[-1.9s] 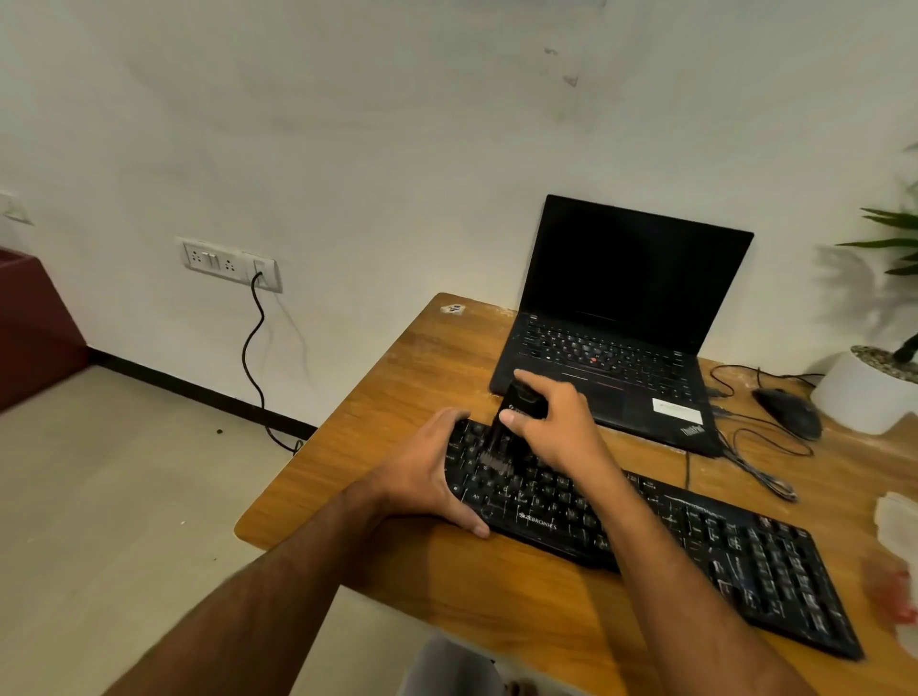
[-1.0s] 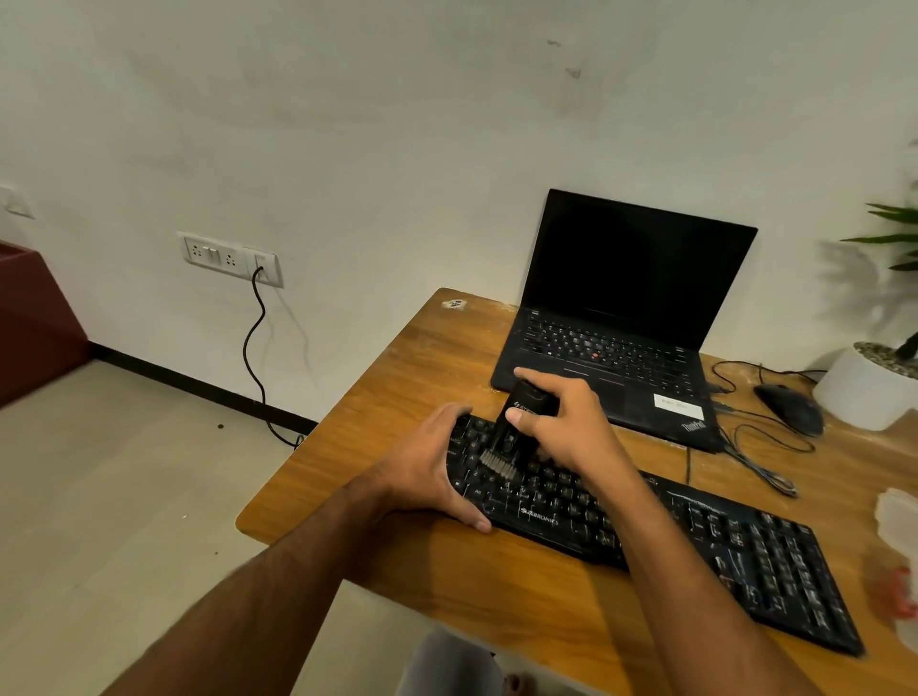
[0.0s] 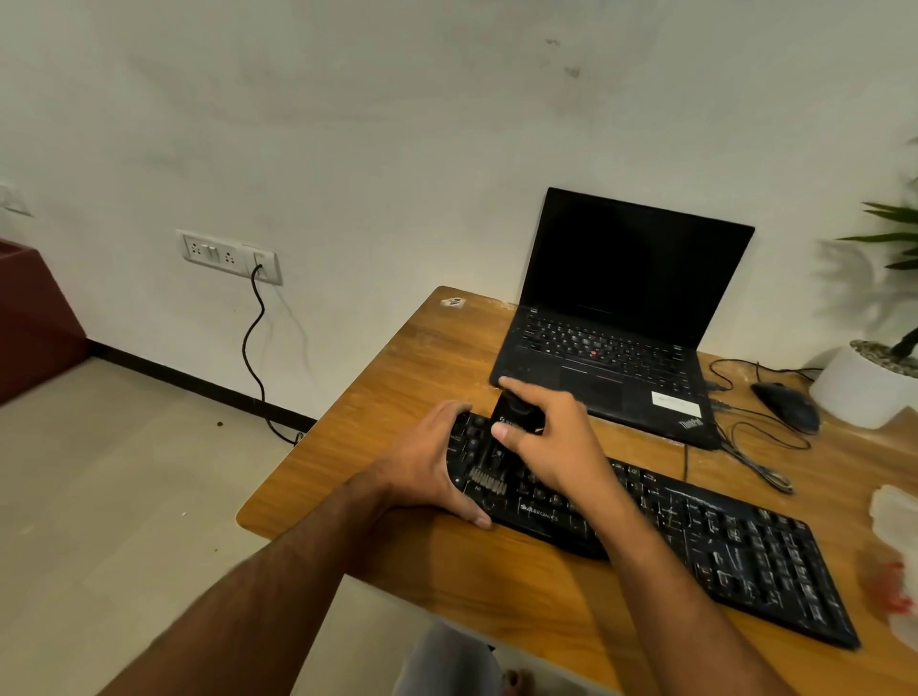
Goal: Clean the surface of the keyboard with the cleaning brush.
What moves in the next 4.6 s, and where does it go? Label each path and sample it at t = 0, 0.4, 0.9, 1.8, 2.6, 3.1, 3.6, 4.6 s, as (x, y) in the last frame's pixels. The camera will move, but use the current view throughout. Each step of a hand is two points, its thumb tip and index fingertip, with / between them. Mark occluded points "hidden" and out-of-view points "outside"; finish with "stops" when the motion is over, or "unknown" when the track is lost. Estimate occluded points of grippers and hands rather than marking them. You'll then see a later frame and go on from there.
black cleaning brush: (505, 439) (502, 460) (515, 466) (516, 457) (569, 399) (547, 405) (549, 418) (549, 425)
left hand: (490, 522)/(479, 406) (490, 523)/(482, 408) (489, 523)/(479, 408) (491, 524)/(480, 410) (504, 535)/(516, 421) (502, 531)/(518, 419) (502, 531)/(516, 425) (502, 533)/(516, 427)
right hand: (491, 427)/(499, 374) (486, 449)/(488, 389) (498, 456)/(487, 395) (500, 447)/(489, 390) (559, 390)/(574, 382) (533, 406)/(543, 388) (537, 411)/(550, 401) (534, 417)/(548, 409)

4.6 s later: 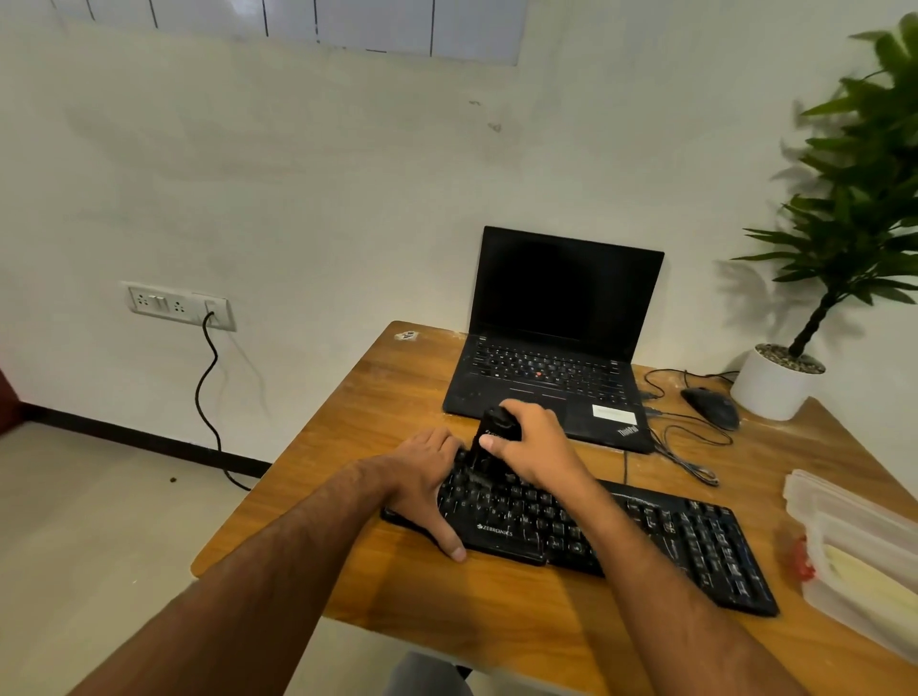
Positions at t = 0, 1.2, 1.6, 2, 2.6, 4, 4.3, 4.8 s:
black cleaning brush: (493, 443) (494, 451) (491, 460) (494, 464) (489, 467) (485, 482) (505, 465) (513, 417)
right hand: (479, 438)/(491, 429) (480, 440)/(485, 400) (480, 448)/(481, 404) (485, 444)/(483, 400) (479, 446)/(475, 406) (467, 478)/(474, 455) (493, 460)/(506, 453) (501, 411)/(513, 402)

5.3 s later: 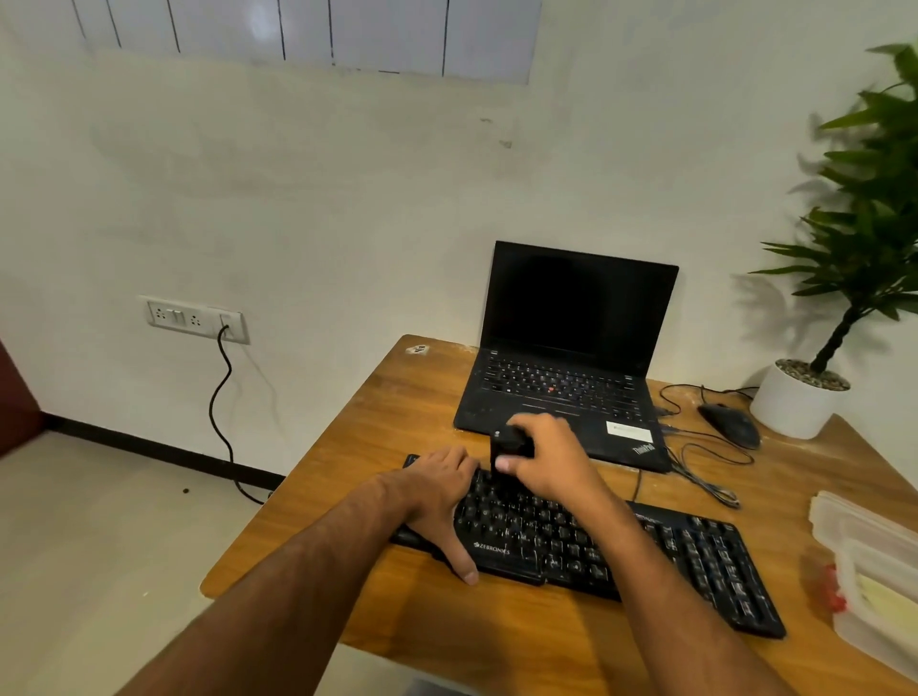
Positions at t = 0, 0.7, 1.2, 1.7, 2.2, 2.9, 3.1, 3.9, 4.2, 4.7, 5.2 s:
black cleaning brush: (509, 459) (506, 464) (519, 454) (510, 461) (506, 465) (513, 472) (513, 466) (506, 480) (507, 485) (500, 487) (514, 483)
right hand: (496, 456)/(502, 437) (494, 462)/(502, 440) (511, 441)/(519, 423) (501, 446)/(495, 418) (500, 451)/(503, 416) (504, 456)/(502, 419) (505, 451)/(505, 413) (497, 463)/(490, 423) (496, 465)/(484, 427) (496, 467)/(485, 430) (507, 460)/(496, 421)

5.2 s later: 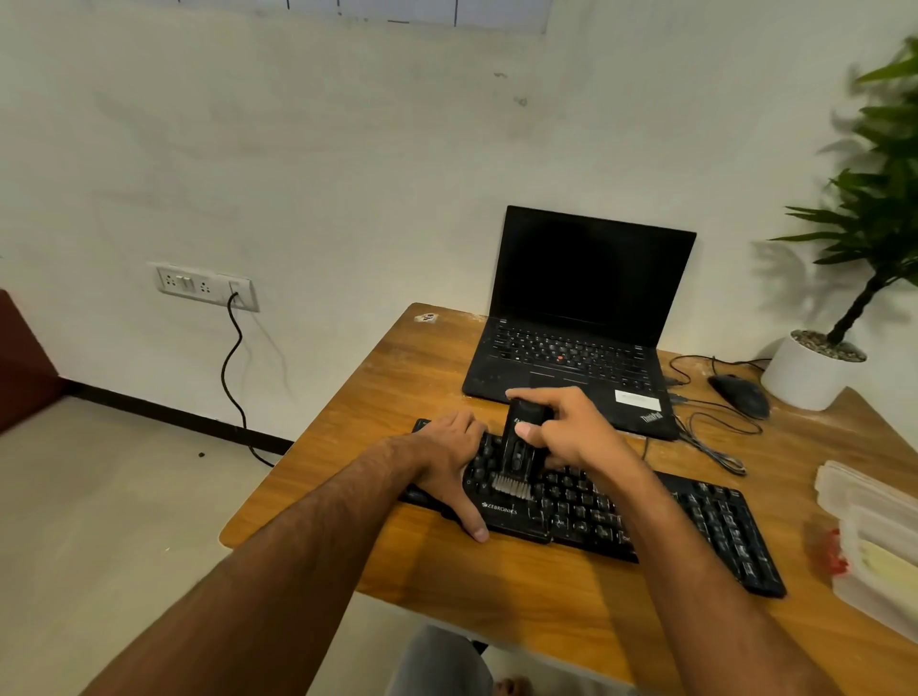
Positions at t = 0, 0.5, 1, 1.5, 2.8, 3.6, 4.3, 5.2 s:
black cleaning brush: (522, 446) (522, 458) (504, 446) (495, 460) (538, 464) (541, 424) (543, 416) (539, 429)
left hand: (478, 533)/(485, 436) (479, 533)/(484, 436) (481, 533)/(488, 429) (483, 536)/(494, 431) (503, 541)/(507, 444) (502, 542)/(506, 437) stops
right hand: (515, 424)/(504, 385) (512, 438)/(501, 398) (498, 435)/(484, 389) (489, 450)/(471, 397) (524, 463)/(529, 450) (531, 418)/(536, 402) stops

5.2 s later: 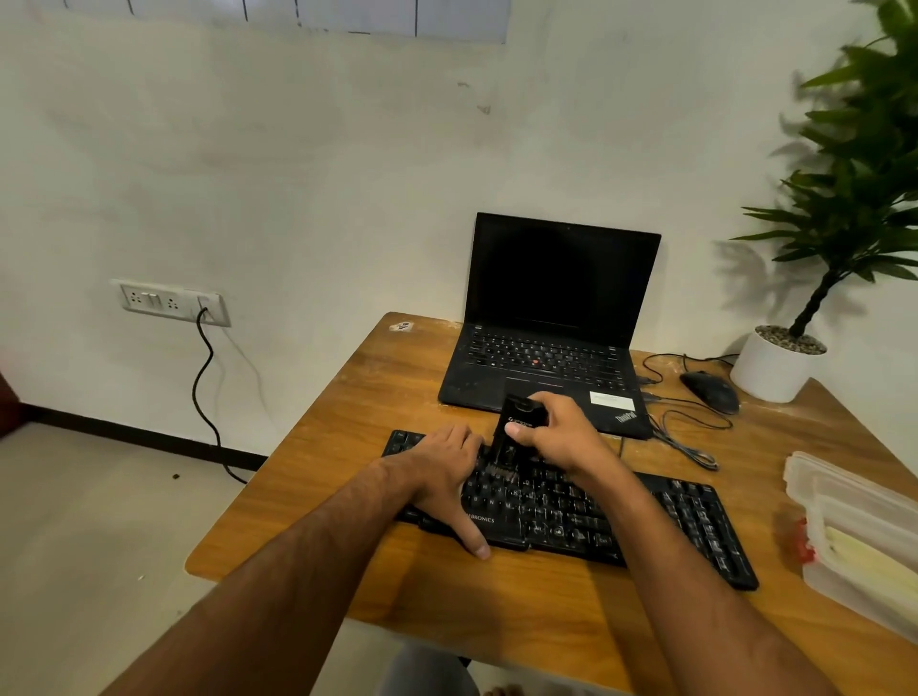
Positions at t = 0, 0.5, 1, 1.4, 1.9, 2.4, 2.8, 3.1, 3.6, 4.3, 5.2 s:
black cleaning brush: (515, 435) (515, 434) (514, 441) (517, 449) (514, 441) (516, 456) (514, 461) (512, 457) (521, 466) (523, 468) (529, 495)
right hand: (505, 425)/(513, 410) (506, 417)/(505, 390) (503, 426)/(494, 397) (505, 430)/(495, 399) (504, 427)/(497, 395) (502, 442)/(493, 406) (504, 445)/(494, 411) (505, 440)/(496, 404) (508, 453)/(497, 416) (511, 457)/(510, 407) (512, 484)/(509, 427)

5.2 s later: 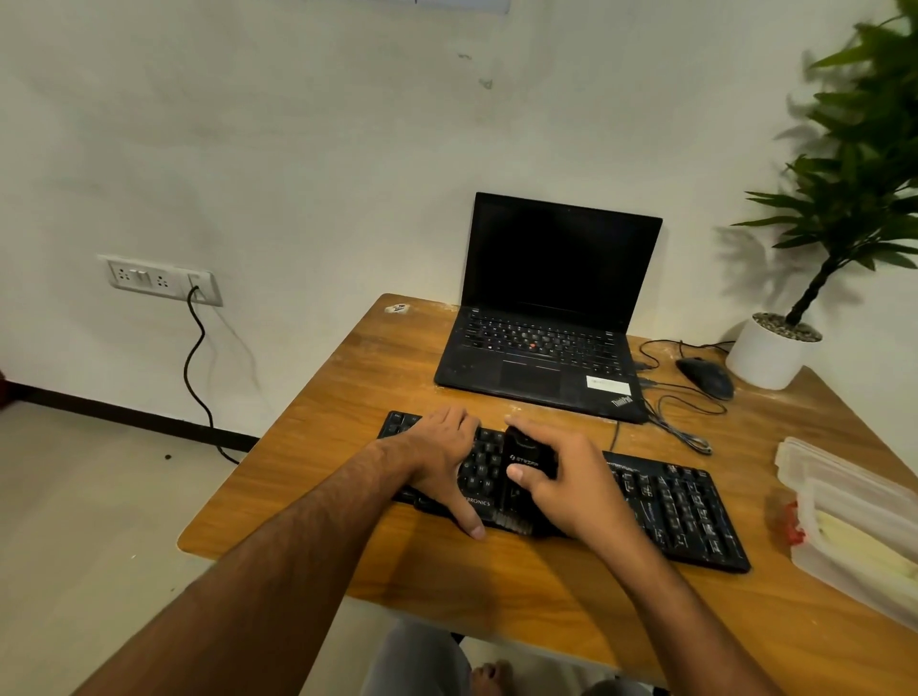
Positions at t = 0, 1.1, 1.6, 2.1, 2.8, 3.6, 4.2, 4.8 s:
black cleaning brush: (525, 476) (498, 473) (498, 461) (515, 466) (538, 430) (537, 415) (552, 409) (537, 424)
left hand: (476, 530)/(477, 432) (476, 534)/(487, 440) (480, 533)/(484, 423) (476, 529)/(477, 429) (497, 537)/(494, 440) (497, 538)/(498, 431) stops
right hand: (508, 465)/(506, 409) (480, 469)/(463, 415) (484, 453)/(474, 402) (496, 460)/(479, 408) (524, 433)/(527, 406) (528, 414)/(532, 381) (540, 410)/(546, 378) (525, 427)/(528, 399)

